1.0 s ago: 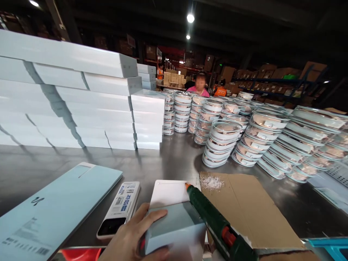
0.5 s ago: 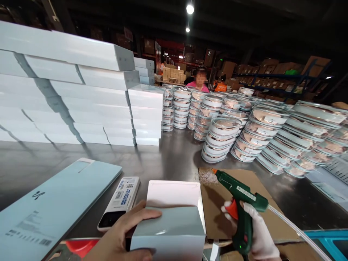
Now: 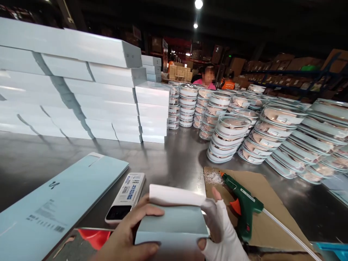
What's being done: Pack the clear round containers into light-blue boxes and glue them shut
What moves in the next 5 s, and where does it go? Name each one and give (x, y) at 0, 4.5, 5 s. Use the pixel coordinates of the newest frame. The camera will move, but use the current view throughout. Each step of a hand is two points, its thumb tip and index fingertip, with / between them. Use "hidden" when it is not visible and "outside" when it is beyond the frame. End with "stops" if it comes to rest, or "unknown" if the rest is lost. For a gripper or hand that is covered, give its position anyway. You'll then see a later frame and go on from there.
green hot glue gun: (243, 201) (210, 195) (240, 199)
light-blue box: (173, 226) (190, 191) (188, 193)
left hand: (156, 243)/(157, 215) (188, 196)/(191, 175) (182, 191)/(183, 173)
right hand: (205, 231)/(212, 187) (203, 211)/(203, 215) (238, 209)/(230, 207)

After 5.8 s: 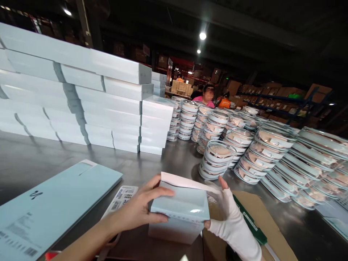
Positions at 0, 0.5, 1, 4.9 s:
light-blue box: (179, 210) (178, 211) (195, 179) (159, 95)
light-blue box: (54, 203) (54, 203) (54, 203) (166, 246)
left hand: (167, 218)/(172, 194) (170, 218)/(178, 207) (151, 177)/(153, 158) outside/(168, 230)
right hand: (206, 220)/(219, 176) (195, 222)/(188, 206) (211, 183)/(206, 170) unknown

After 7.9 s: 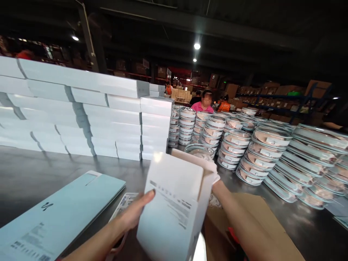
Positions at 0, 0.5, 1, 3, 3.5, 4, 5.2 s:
green hot glue gun: (236, 243) (236, 243) (236, 243) hidden (248, 230) (220, 217) (220, 217)
light-blue box: (174, 207) (186, 215) (187, 230) (188, 216) (183, 218) (177, 212) hidden
left hand: (155, 190)/(166, 196) (164, 218)/(181, 198) (164, 243)/(171, 197) (183, 233)/(190, 201) (171, 224)/(176, 199) (164, 228)/(173, 201) (145, 196)/(148, 171)

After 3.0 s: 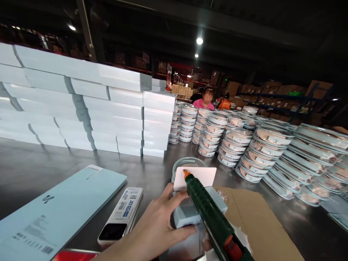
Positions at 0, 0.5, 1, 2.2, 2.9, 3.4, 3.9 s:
green hot glue gun: hidden (253, 224) (230, 215) stops
light-blue box: (191, 210) (185, 213) (182, 207) hidden (158, 82) stops
light-blue box: (60, 208) (60, 208) (60, 208) (60, 208) (45, 217) (135, 219) (195, 225)
left hand: (187, 227)/(193, 196) (173, 217)/(179, 194) (167, 221)/(176, 196) (149, 190)/(151, 166) (47, 186)/(28, 200) (72, 221)/(67, 224) (169, 250)/(181, 210)

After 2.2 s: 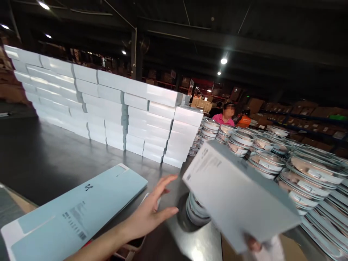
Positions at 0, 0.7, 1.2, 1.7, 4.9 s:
light-blue box: (82, 209) (84, 207) (168, 237) outside outside
left hand: (175, 206)/(177, 180) (91, 179)/(77, 187) (123, 223)/(117, 224) outside/(205, 238) outside

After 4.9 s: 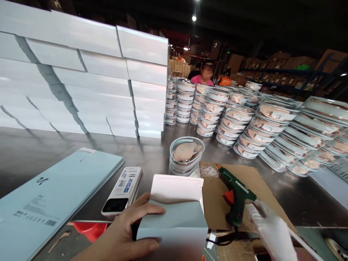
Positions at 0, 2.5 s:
light-blue box: (174, 221) (183, 196)
clear round container: (186, 150) (224, 158)
left hand: (151, 241)/(159, 211) (163, 207)/(175, 169)
right hand: (238, 200)/(239, 198) (246, 141)/(230, 144)

